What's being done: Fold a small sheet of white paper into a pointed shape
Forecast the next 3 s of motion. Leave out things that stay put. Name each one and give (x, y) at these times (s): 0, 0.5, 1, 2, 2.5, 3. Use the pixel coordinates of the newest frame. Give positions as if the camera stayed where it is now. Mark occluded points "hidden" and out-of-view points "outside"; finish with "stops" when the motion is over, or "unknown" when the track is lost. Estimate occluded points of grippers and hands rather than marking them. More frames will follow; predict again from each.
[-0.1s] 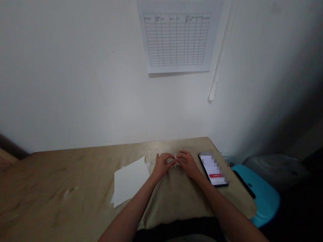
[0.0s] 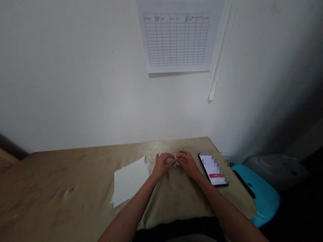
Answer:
small folded white paper: (176, 161) (176, 162) (176, 163) (175, 168) stops

